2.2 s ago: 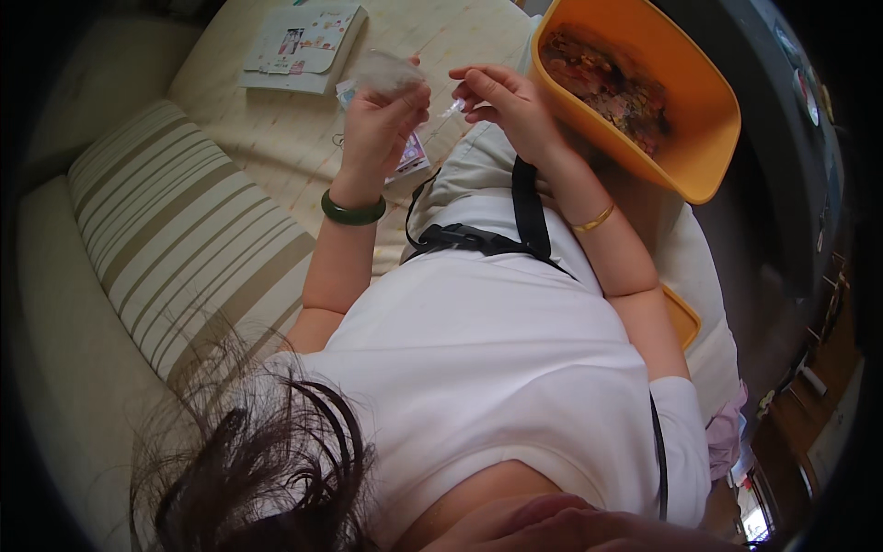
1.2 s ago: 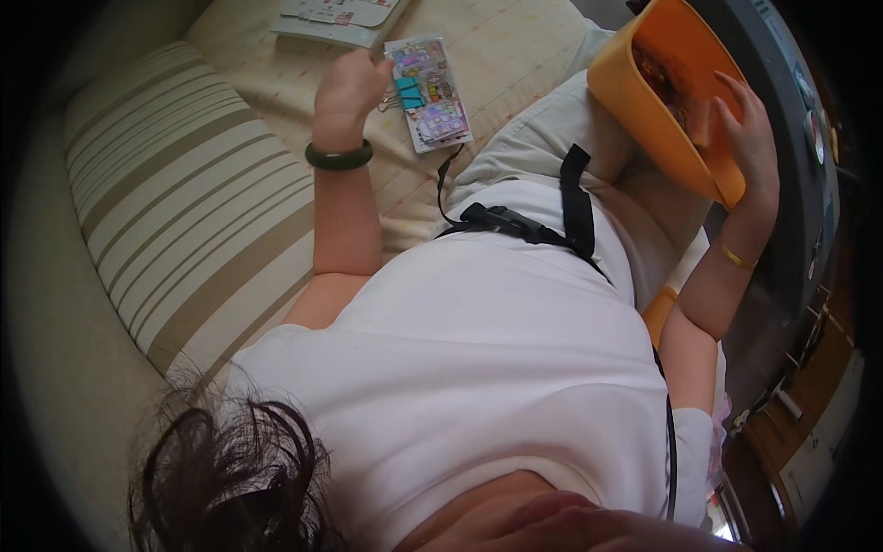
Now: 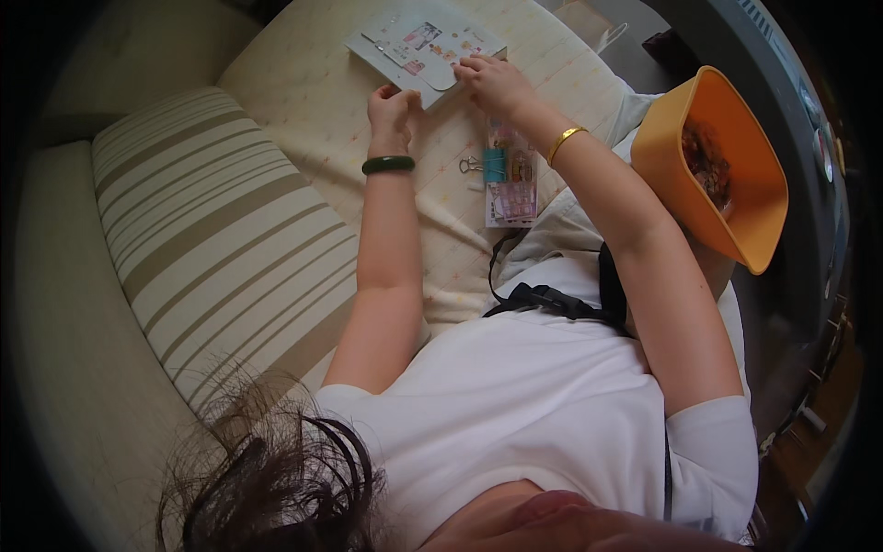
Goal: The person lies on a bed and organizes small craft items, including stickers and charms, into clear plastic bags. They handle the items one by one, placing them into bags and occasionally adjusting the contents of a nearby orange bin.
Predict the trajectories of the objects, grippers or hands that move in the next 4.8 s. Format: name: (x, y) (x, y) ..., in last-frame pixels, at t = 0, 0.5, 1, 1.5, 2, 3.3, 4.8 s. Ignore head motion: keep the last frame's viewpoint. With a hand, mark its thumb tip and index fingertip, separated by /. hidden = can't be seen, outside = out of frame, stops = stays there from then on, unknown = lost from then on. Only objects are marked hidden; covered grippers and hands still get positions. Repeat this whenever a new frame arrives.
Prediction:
white cardboard box with decorated flap: (425, 50) (417, 49) (412, 50) (421, 52) (419, 54) (417, 49) (442, 65)
left hand: (416, 90)/(402, 84) (420, 95)/(392, 84) (421, 99)/(391, 86) (421, 101)/(394, 88) (421, 102)/(397, 88) (417, 103)/(395, 88) (444, 100)/(368, 76)
right hand: (469, 93)/(458, 67) (464, 67)/(477, 42) (460, 69)/(459, 59) (447, 40)/(442, 39) (434, 48)/(430, 46) (484, 56)/(469, 32) (494, 84)/(490, 88)

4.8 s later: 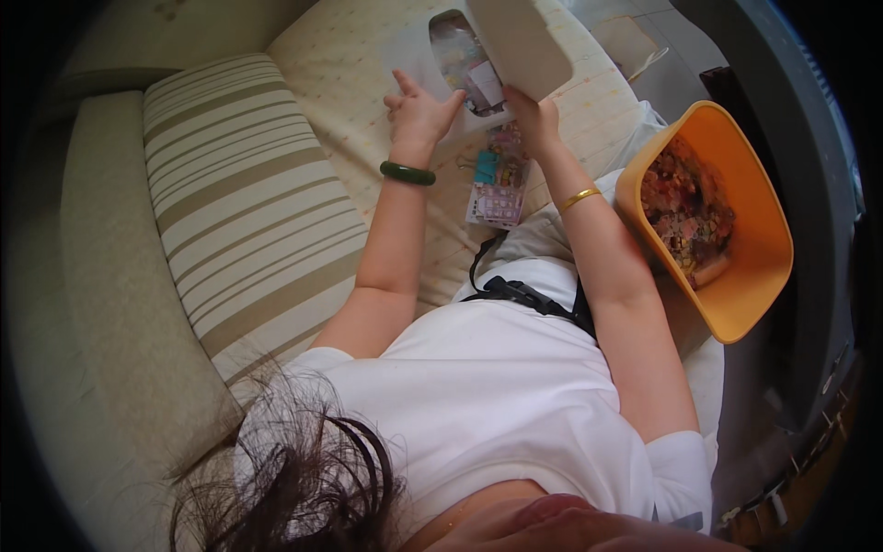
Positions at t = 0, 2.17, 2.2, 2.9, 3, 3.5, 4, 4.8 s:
white cardboard box with decorated flap: (462, 66) (494, 69) (497, 69) (481, 74) (480, 78) (470, 81) (486, 73) (412, 125)
dark sticker pack with orange designs: hidden (498, 61) (501, 62) (512, 88) (514, 90) (511, 93) (394, 28) hidden
left hand: (456, 100)/(389, 70) (481, 62)/(462, 10) (493, 56)/(476, 3) (507, 109)/(517, 65) (513, 109)/(518, 68) (507, 101)/(510, 84) (389, 22)/(394, 14) (421, 92)/(379, 68)
right hand: (506, 91)/(506, 93) (542, 69)/(542, 58) (540, 69)/(539, 58) (542, 76)/(537, 63) (539, 76)/(535, 63) (533, 79)/(536, 60) (551, 76)/(549, 63) (511, 107)/(483, 68)

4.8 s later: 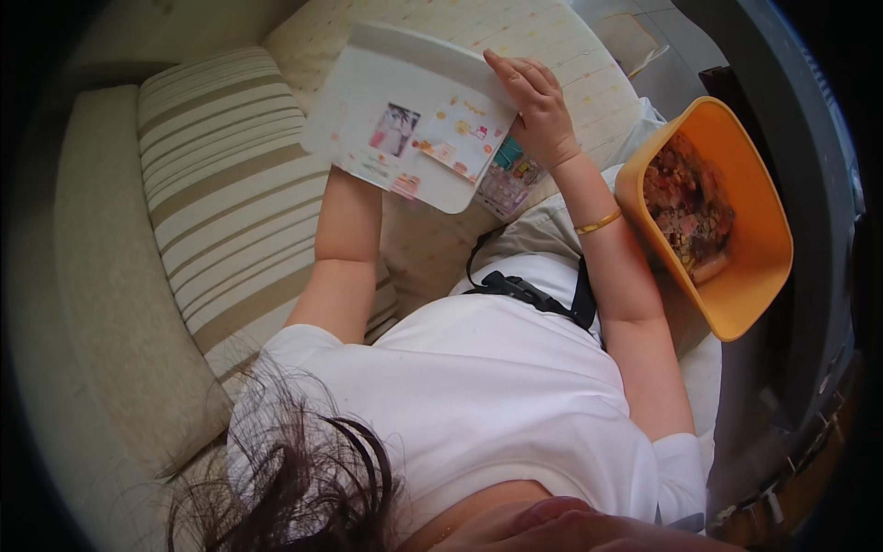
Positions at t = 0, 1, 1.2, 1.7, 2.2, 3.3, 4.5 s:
white cardboard box with decorated flap: (411, 117) (432, 95) (428, 99) (432, 84) (418, 83) (411, 92) (409, 96)
left hand: (421, 84)/(378, 61) (358, 107)/(368, 89) (353, 103)/(365, 89) (348, 78)/(365, 72) (320, 82)/(343, 77) (320, 92)/(338, 75) (308, 93)/(321, 73)
right hand: (512, 101)/(485, 60) (499, 101)/(509, 63) (493, 98)/(503, 57) (500, 80)/(499, 54) (490, 62)/(484, 40) (481, 119)/(480, 113) (487, 131)/(481, 108)

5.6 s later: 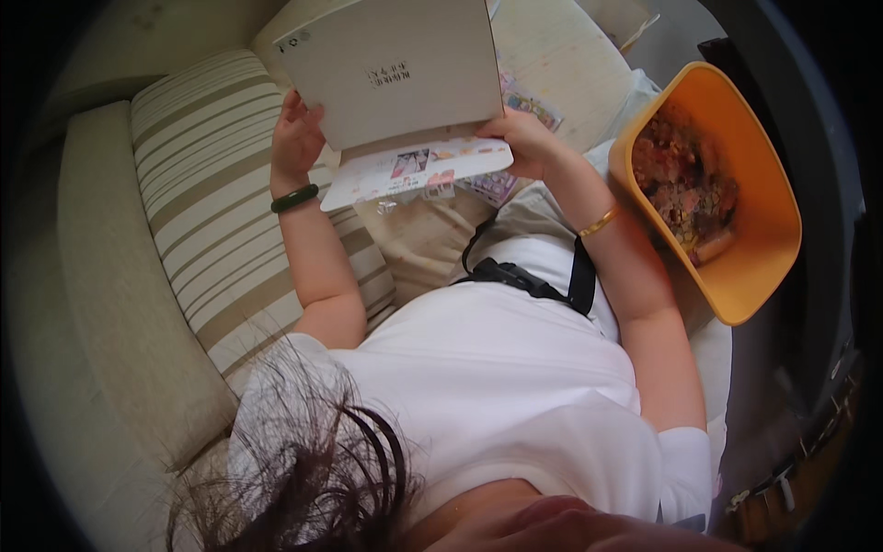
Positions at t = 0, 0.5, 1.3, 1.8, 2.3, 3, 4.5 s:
white cardboard box with decorated flap: (397, 94) (395, 93) (357, 85) (412, 95) (418, 92) (286, 81) (390, 87)
orange patterned sticker sheet: hidden hidden hidden hidden hidden (309, 63) (421, 90)
pale packet with green lettering: hidden hidden (358, 55) (430, 55) (440, 57) (468, 46) hidden
left hand: (313, 107)/(307, 78) (302, 94)/(310, 76) (257, 133)/(279, 98) (332, 127)/(339, 87) (339, 111)/(346, 85) (244, 132)/(208, 118) (310, 106)/(293, 74)
right hand: (478, 133)/(462, 110) (479, 125)/(469, 98) (481, 102)/(437, 72) (446, 94)/(420, 48) (450, 86)/(438, 79) (508, 62)/(507, 53) (421, 86)/(431, 73)

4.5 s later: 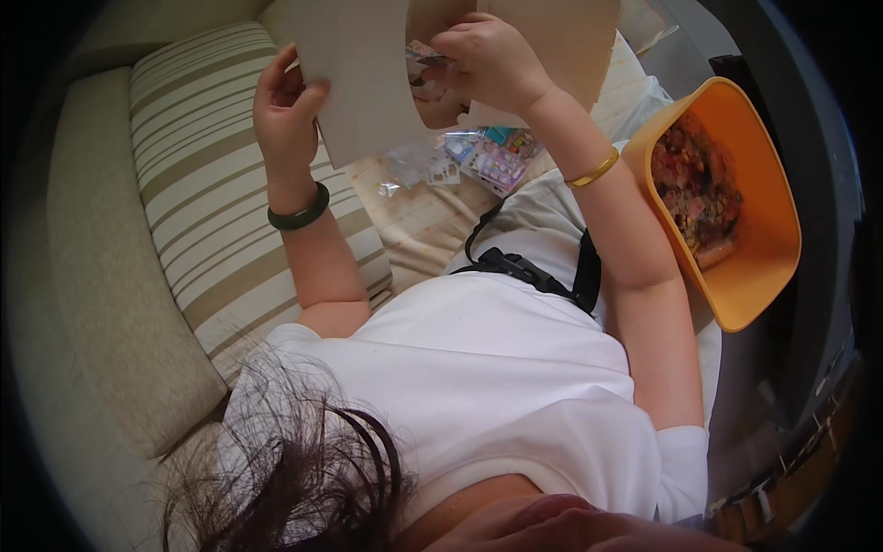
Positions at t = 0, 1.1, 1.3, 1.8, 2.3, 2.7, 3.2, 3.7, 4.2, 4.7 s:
white cardboard box with decorated flap: (407, 69) (277, 37) (289, 32) (314, 7) (354, 15) stops
beige card with dark circle: hidden (468, 83) (468, 83) (468, 83) (468, 83) (474, 85) (463, 79) (451, 72) (423, 47) (375, 51)
orange patterned sticker sheet: (436, 76) (500, 97) (500, 97) (500, 97) (500, 97) (500, 97) (487, 85) (461, 94) (479, 60) (554, 46)
left hand: (320, 82)/(305, 48) (272, 100)/(229, 79) (285, 98)/(238, 76) (289, 34)/(292, 26) (457, 78)/(444, 50) (463, 105)/(455, 81) (464, 90)/(451, 76) (452, 75)/(460, 73) (433, 58)/(435, 52) (400, 53)/(394, 37)
right hand: (437, 72)/(448, 60) (491, 81)/(539, 27) (488, 81)/(532, 22) (516, 103)/(548, 51) (541, 143)/(541, 119) (527, 134)/(522, 117) (525, 107)/(534, 96) (485, 87)/(509, 62) (517, 86)/(526, 72) (581, 57)/(604, 62)

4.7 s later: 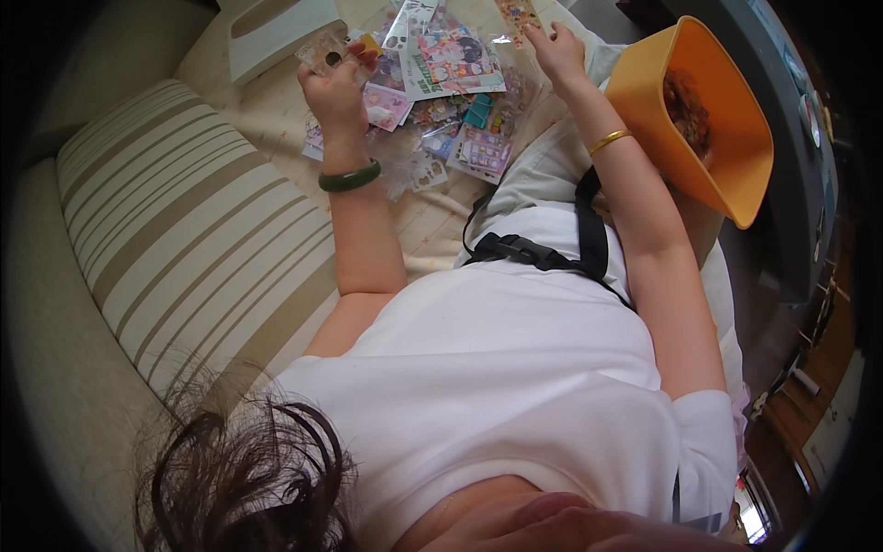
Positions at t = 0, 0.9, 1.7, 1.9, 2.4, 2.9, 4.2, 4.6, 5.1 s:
red anime illustration card: (450, 52) (433, 45) (366, 43) (396, 41) (385, 40) (400, 44) (492, 56) (519, 75) (558, 44)
pale packet with green lettering: (455, 83) (446, 81) (461, 28) (465, 22) (434, 36) (457, 36) (468, 15) stops
long pink sticker sheet: (384, 106) (384, 106) (384, 106) (384, 106) (384, 106) (384, 106) (384, 106) (386, 100) (399, 64)
left hand: (351, 56)/(339, 42) (392, 42)/(396, 32) (351, 52)/(345, 47) (381, 47)/(367, 27) (413, 42)/(415, 25) (385, 47)/(387, 28) (465, 67)/(455, 42) (360, 105)/(360, 79) (381, 48)/(386, 44)
right hand: (527, 26)/(545, 27) (460, 49)/(462, 61) (508, 28)/(501, 30) (509, 24)/(509, 16) (489, 49)/(489, 39) (493, 53)/(491, 47) (497, 60)/(492, 47) (527, 82)/(523, 65) (570, 54)/(563, 46)

